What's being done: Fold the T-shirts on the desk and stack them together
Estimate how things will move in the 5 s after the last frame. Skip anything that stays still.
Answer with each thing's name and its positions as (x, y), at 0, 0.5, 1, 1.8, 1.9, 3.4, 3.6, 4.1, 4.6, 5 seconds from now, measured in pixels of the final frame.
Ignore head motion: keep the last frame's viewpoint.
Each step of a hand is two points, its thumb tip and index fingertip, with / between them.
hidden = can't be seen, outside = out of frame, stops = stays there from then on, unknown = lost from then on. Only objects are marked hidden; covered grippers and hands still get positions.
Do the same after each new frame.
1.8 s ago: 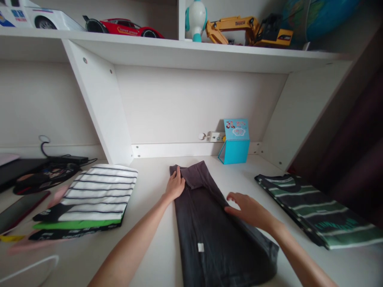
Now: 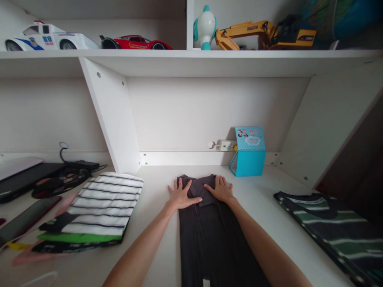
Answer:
dark gray T-shirt with tan print: (212, 231) (213, 231) (216, 248) outside outside (243, 260) (237, 278) (241, 265) (231, 247) (230, 248)
right hand: (206, 184)/(217, 176) (206, 184)/(214, 175) outside/(234, 241) unknown

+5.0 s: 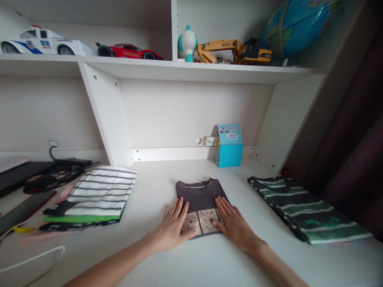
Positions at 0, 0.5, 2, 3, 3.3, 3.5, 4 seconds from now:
dark gray T-shirt with tan print: (202, 207) (208, 209) (306, 205) (289, 201) stops
white T-shirt with black stripes: (99, 191) (99, 191) (99, 191) (104, 191) (170, 185) (203, 199) (202, 167)
left hand: (196, 231)/(189, 203) (189, 208)/(187, 195) (258, 218)/(244, 188) (137, 168)/(141, 167) (196, 188)/(199, 189) (189, 191)/(182, 187) (158, 148)/(156, 149)
right hand: (214, 220)/(215, 199) (226, 207)/(225, 204) (272, 197)/(272, 186) (218, 200)/(214, 184) (191, 195)/(188, 183) (214, 174)/(216, 175) (252, 130)/(258, 133)

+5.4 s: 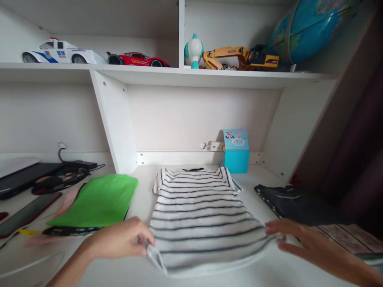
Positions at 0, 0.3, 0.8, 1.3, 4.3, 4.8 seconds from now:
white T-shirt with black stripes: (202, 215) (202, 223) (201, 218) (197, 217) hidden (214, 219)
left hand: (146, 257)/(156, 245) (178, 200)/(180, 191) (171, 184)/(166, 176) (156, 180)/(155, 177) unknown
right hand: (284, 241)/(270, 227) (235, 204)/(229, 197) (222, 188)/(225, 180) (191, 218)/(191, 200) unknown

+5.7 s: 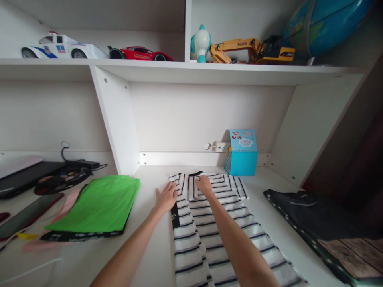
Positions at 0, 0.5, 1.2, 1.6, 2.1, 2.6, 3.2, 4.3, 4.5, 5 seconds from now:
white T-shirt with black stripes: (215, 227) (214, 226) (219, 230) (219, 230) (221, 232) (204, 234) (209, 238) (204, 225) (204, 226) (204, 230)
left hand: (177, 191)/(178, 183) (177, 190)/(178, 184) (177, 190)/(179, 183) (188, 196)/(190, 188) (190, 199)/(194, 194) (189, 199)/(193, 192) (194, 183)/(189, 189) (187, 186)/(190, 184) (188, 187)/(189, 183) (194, 190)/(195, 184)
right hand: (195, 180)/(198, 178) (197, 178)/(198, 176) outside (243, 187)/(247, 190) (248, 189)/(250, 189) (190, 198)/(190, 193) (262, 280)/(258, 267) (206, 184)/(208, 177) (206, 183)/(209, 176) (234, 254)/(224, 225)

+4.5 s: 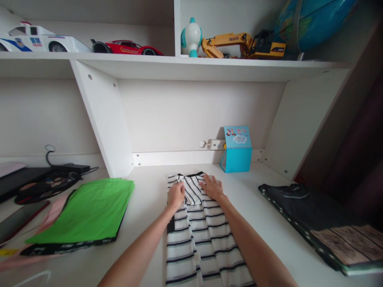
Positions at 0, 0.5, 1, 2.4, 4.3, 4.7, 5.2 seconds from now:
white T-shirt with black stripes: (200, 226) (201, 231) (203, 239) (203, 243) (206, 286) (199, 233) (199, 230)
left hand: (183, 187)/(184, 183) (189, 189)/(191, 184) (224, 209)/(221, 196) outside outside (180, 207)/(176, 206) (173, 204)/(172, 199)
right hand: (202, 182)/(204, 175) (231, 254)/(221, 224) outside outside outside (213, 203)/(213, 203) (214, 201)/(213, 193)

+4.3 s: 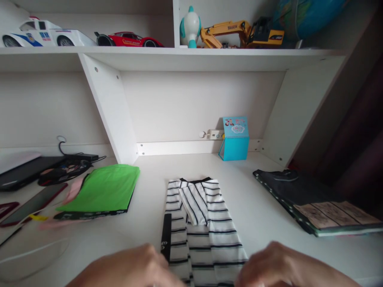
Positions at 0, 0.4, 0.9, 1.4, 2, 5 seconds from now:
white T-shirt with black stripes: (197, 229) (197, 208) (198, 207) (199, 168) (200, 206) (194, 206)
left hand: (177, 272)/(184, 279) (180, 186)/(177, 186) (175, 185)/(173, 181) (173, 162)/(175, 155) (191, 190)/(186, 176) unknown
right hand: (250, 261)/(230, 258) (210, 183)/(210, 184) (211, 183)/(211, 177) (224, 161)/(223, 156) (214, 188)/(208, 178) unknown

